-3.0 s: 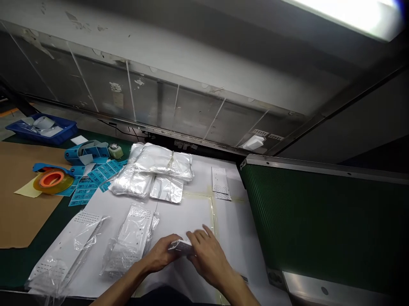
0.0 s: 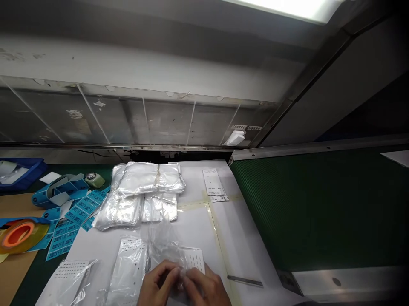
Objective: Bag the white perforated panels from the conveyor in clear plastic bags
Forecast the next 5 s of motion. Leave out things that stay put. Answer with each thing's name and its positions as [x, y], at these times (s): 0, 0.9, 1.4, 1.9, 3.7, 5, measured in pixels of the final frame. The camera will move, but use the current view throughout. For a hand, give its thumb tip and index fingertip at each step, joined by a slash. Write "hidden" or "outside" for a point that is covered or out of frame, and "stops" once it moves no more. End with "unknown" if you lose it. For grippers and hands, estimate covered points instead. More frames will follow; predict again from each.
stack of white perforated panels: [190, 263] [189, 274] [186, 286] hidden [187, 284] outside
clear plastic bag: [166, 248] [178, 256] [178, 245] [188, 241] [174, 246] [180, 278]
left hand: [177, 267]/[178, 276] [167, 266]/[173, 278] [168, 269]/[164, 265] [177, 230]/[178, 238] [154, 244]/[161, 236] unknown
right hand: [189, 279]/[186, 286] [192, 278]/[191, 293] [194, 270]/[194, 287] unknown

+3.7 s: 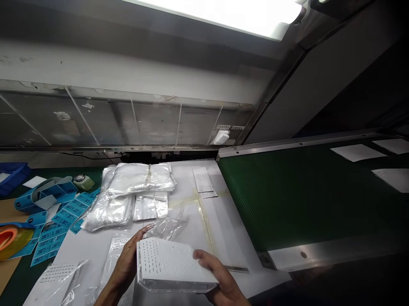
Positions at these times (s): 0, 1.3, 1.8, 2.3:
stack of white perforated panels: [174, 265] [169, 291] [161, 274] [155, 262]
clear plastic bag: [163, 234] [169, 264] [162, 265] [155, 266]
right hand: [203, 260]/[198, 256] [193, 297]/[196, 300] unknown

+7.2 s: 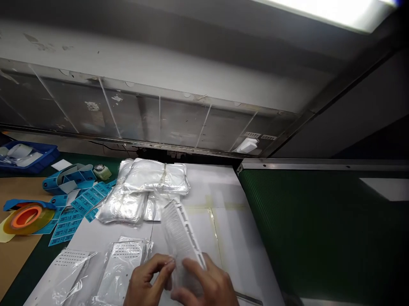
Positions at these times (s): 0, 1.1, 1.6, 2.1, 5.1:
stack of white perforated panels: [187, 238] hidden [192, 288] [173, 301] hidden
clear plastic bag: [176, 242] [168, 240] [166, 242] [178, 258] hidden
stack of white perforated panels: [389, 189] [389, 189] [389, 189] [389, 189] outside
left hand: [173, 263]/[174, 270] [165, 240]/[163, 224] [154, 242]/[162, 234] [156, 271]/[160, 258] unknown

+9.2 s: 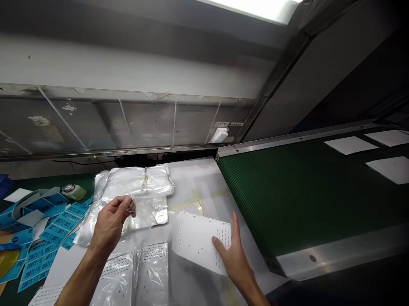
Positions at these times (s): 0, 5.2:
stack of white perforated panels: [391, 169] [318, 147]

